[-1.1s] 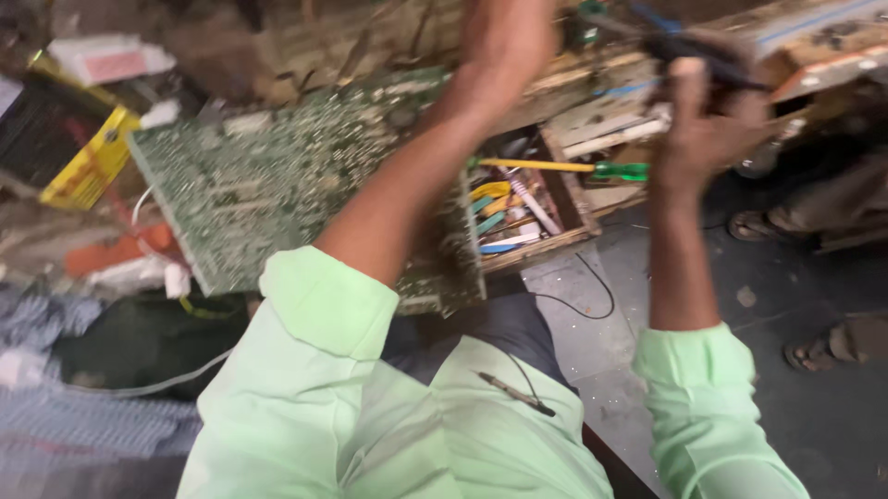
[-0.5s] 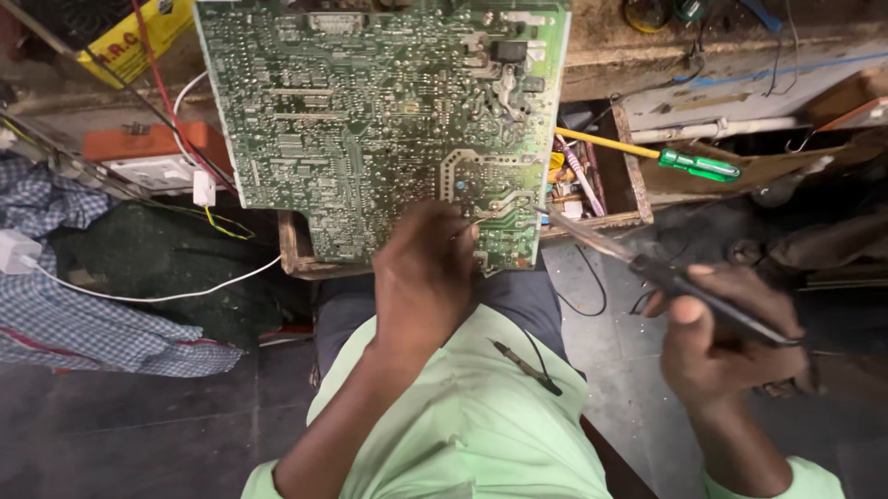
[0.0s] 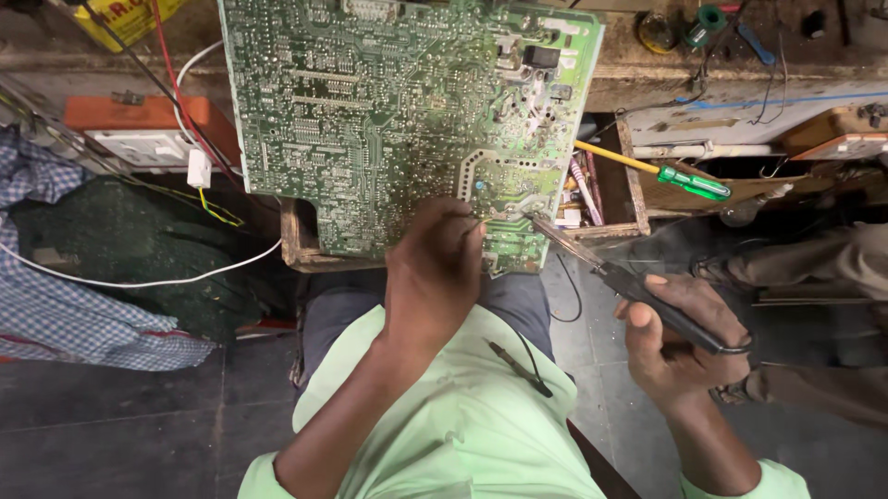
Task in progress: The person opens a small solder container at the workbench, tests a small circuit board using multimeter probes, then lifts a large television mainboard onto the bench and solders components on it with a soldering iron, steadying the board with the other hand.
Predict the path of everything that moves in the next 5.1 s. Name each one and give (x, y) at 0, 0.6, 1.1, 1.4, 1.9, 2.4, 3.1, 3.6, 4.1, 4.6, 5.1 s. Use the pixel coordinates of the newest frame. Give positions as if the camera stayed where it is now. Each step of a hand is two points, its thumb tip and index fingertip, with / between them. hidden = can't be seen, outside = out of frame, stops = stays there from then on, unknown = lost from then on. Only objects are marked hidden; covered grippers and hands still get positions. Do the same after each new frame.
black-handled soldering iron: (631, 287) (618, 282) (616, 274) (610, 272) (613, 271) (601, 276) (594, 279) (608, 274) (613, 276) stops
left hand: (479, 228)/(474, 227) (481, 231)/(475, 231) (492, 240)/(487, 241) (498, 242)/(493, 242) (495, 235)/(489, 238) stops
right hand: (636, 304)/(657, 279) (624, 298)/(649, 278) (615, 280)/(646, 268) (602, 281)/(632, 267) (606, 275)/(636, 260) (593, 286)/(623, 268) (586, 289)/(607, 265) (603, 277)/(631, 260) (609, 279)/(638, 262) stops

